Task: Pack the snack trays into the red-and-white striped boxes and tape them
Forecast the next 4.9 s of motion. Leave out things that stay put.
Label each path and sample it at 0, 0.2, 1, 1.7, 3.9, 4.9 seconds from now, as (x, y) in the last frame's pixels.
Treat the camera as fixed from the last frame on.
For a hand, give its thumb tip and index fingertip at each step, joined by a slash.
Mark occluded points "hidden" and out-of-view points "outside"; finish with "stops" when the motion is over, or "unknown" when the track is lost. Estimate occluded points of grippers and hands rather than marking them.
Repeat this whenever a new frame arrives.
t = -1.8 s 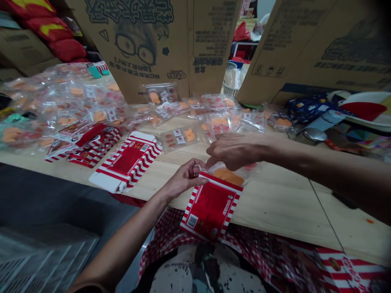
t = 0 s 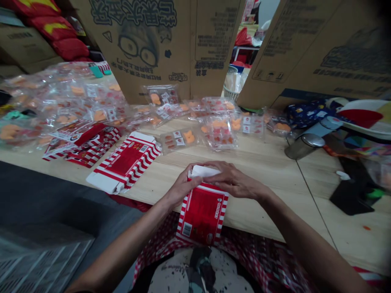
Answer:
red-and-white striped box: (203, 209) (204, 206) (200, 206) (213, 182) (218, 158) (210, 168)
left hand: (202, 175)/(204, 167) (198, 170)/(199, 167) (190, 186)/(190, 181) (197, 175)/(200, 171) (220, 147)/(221, 130) (200, 154)/(207, 154)
right hand: (213, 185)/(201, 182) (218, 186)/(208, 182) (224, 195)/(216, 188) (235, 172)/(237, 168) (235, 163)/(222, 147) (228, 166)/(211, 154)

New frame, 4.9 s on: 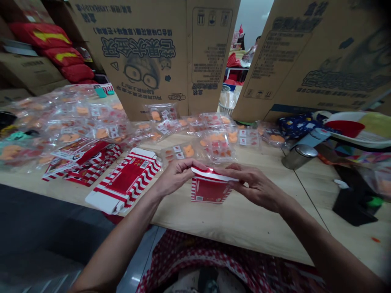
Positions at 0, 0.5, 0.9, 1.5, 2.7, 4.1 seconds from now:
left hand: (201, 171)/(208, 170) (201, 181)/(211, 173) (203, 178)/(211, 171) unknown
right hand: (228, 181)/(212, 170) (230, 177)/(216, 173) (230, 182)/(212, 171) (218, 179)/(206, 169) (239, 184)/(222, 175) (246, 194)/(230, 179)

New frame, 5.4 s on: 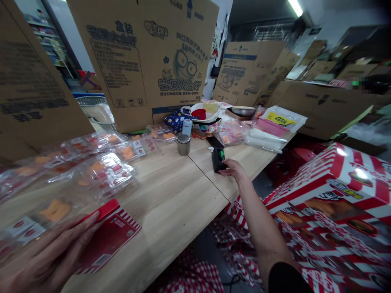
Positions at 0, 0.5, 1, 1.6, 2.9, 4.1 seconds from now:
red-and-white striped box: hidden hidden (105, 242) (80, 257) (80, 256) (81, 262)
right hand: (221, 159)/(221, 161) (226, 164)/(225, 165) (222, 174)/(222, 177) (87, 261)/(94, 267) (92, 256)/(104, 209) (86, 261)/(100, 230)

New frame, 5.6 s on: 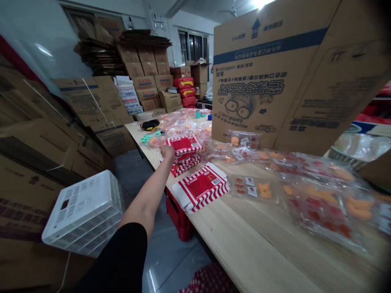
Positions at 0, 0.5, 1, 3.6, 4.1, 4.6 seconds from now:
red-and-white striped box: (200, 185) (204, 185) (212, 184) (361, 257) (378, 269) (337, 270)

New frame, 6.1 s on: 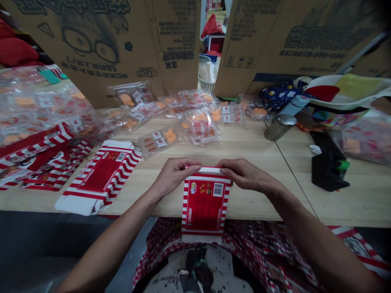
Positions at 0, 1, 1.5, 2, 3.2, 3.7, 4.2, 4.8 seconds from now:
red-and-white striped box: (205, 203) hidden hidden (232, 165) (225, 161) (173, 180) (166, 187) (156, 196)
clear-wrapped snack tray: (159, 140) (159, 140) (159, 140) (159, 140) (159, 140) (159, 140) (174, 135) (200, 126)
right hand: (220, 172)/(214, 175) (345, 161)/(341, 156) (347, 167)/(341, 168) (333, 178)/(331, 183) (224, 165)/(240, 139) (197, 147)/(191, 144) unknown

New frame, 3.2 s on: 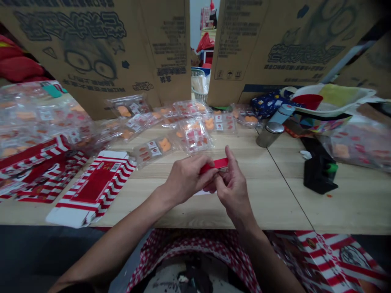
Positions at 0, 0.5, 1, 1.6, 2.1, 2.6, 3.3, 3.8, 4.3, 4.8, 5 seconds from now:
red-and-white striped box: (213, 171) (167, 190) (159, 197) (150, 206) (185, 214) (192, 235) (187, 234) (186, 233) (182, 231) (184, 235) (186, 235)
clear-wrapped snack tray: (154, 149) (154, 149) (167, 145) (192, 137) (209, 140) (206, 154) (188, 164) (185, 177) (185, 185) (185, 191) (187, 190)
left hand: (215, 170)/(212, 169) (149, 186)/(144, 181) unknown
right hand: (211, 175)/(228, 149) (190, 156)/(185, 153) unknown

